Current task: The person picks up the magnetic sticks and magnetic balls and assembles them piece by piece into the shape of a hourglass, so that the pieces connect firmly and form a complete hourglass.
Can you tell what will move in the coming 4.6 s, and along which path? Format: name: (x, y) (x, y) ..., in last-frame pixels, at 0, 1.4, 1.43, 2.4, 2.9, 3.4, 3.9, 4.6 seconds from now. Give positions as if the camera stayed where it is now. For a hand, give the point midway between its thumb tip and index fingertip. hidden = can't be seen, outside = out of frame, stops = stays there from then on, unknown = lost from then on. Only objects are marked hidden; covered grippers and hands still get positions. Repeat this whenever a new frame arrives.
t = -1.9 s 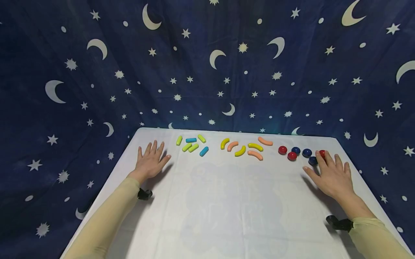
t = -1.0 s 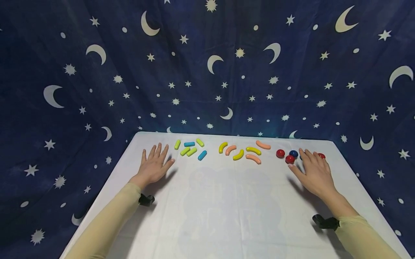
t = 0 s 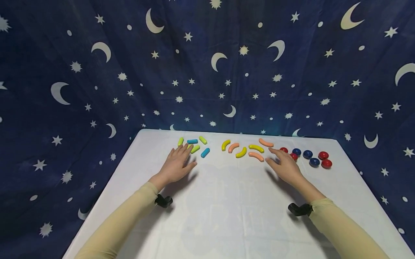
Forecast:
peach curved magnetic stick: (256, 155) (256, 157) (256, 157) (231, 176) (227, 177) (227, 177) stops
left hand: (195, 154) (225, 171) (225, 171) (228, 175) (228, 179) (227, 178) stops
right hand: (270, 154) (263, 161) (263, 162) (236, 177) (238, 175) (318, 157) (344, 166) (335, 164)

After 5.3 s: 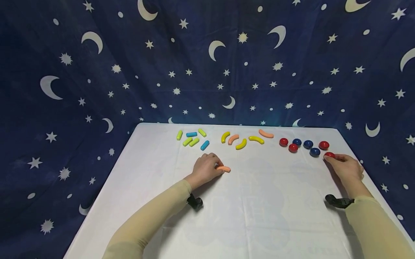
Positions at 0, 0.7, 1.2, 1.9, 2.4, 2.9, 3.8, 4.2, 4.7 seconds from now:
peach curved magnetic stick: (224, 168) (223, 165) (222, 163) (222, 163) (222, 165) (221, 175) (219, 177) stops
red magnetic ball: (329, 155) (265, 166) (238, 164) (232, 164) (232, 163) (230, 163) stops
right hand: (337, 158) (267, 167) (239, 165) (233, 165) (233, 165) (231, 164) (238, 137) (235, 137) (234, 141)

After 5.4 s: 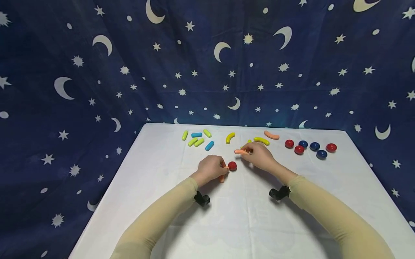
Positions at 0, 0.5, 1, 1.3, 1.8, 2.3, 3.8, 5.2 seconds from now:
peach curved magnetic stick: (222, 178) (222, 178) (223, 180) (225, 183) (226, 188) (229, 192) (226, 193) (224, 194)
peach curved magnetic stick: (242, 152) (244, 166) (243, 166) (241, 166) (237, 165) (232, 166) stops
red magnetic ball: (232, 166) (232, 167) (232, 167) (229, 168) (227, 174) (225, 179) stops
right hand: (242, 154) (246, 169) (245, 168) (240, 167) (242, 167) (235, 167) (346, 147) (343, 143)

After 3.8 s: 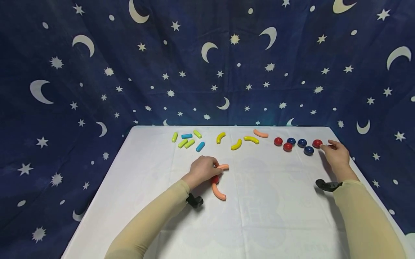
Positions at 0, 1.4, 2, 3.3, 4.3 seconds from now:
peach curved magnetic stick: (218, 194) (216, 195) (216, 194) (216, 194) (229, 200)
peach curved magnetic stick: (222, 167) (222, 168) (222, 168) (221, 168) (220, 176)
red magnetic ball: (215, 180) (214, 181) (214, 181) (214, 181) (220, 187)
red magnetic ball: (317, 144) (323, 139) (279, 141) (234, 168) (231, 168)
right hand: (331, 143) (328, 139) (282, 141) (235, 170) (231, 170)

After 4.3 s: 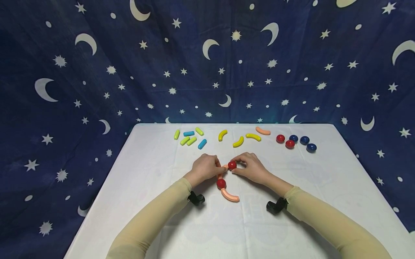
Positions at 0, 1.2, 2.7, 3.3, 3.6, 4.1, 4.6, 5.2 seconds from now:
peach curved magnetic stick: (263, 132) (262, 131) (252, 153) (254, 152) (254, 152) (254, 151) (245, 160) (239, 163)
right hand: (233, 167) (265, 130) (255, 152) (260, 152) (260, 151) (258, 153) (248, 161) (241, 165)

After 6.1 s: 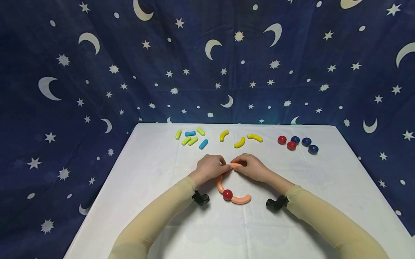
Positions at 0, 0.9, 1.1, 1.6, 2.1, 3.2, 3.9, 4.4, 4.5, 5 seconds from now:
peach curved magnetic stick: (242, 200) (243, 202) (243, 203) (243, 203) (244, 204) (243, 203) (253, 202) (252, 200) (252, 201) (251, 194)
peach curved magnetic stick: (219, 184) (217, 189) (217, 191) (217, 192) (217, 192) (217, 192) (226, 202) (225, 202) (225, 202) (230, 203)
peach curved magnetic stick: (236, 165) (229, 167) (229, 169) (229, 169) (229, 169) (228, 169) (224, 174) stops
red magnetic ball: (228, 195) (228, 199) (228, 201) (228, 202) (229, 201) (228, 201) (240, 205) (240, 205) (240, 205) (245, 202)
red magnetic ball: (225, 171) (218, 178) (218, 178) (218, 180) (219, 179) (219, 180) (220, 186) stops
red magnetic ball: (291, 145) (292, 145) (292, 146) (292, 145) (277, 152) (240, 171) (235, 169) stops
left hand: (228, 168) (225, 173) (225, 174) stops
right hand: (233, 166) (282, 147) (297, 145) (298, 145) (280, 151) (242, 173) (237, 170) (259, 189) (259, 194) (255, 187)

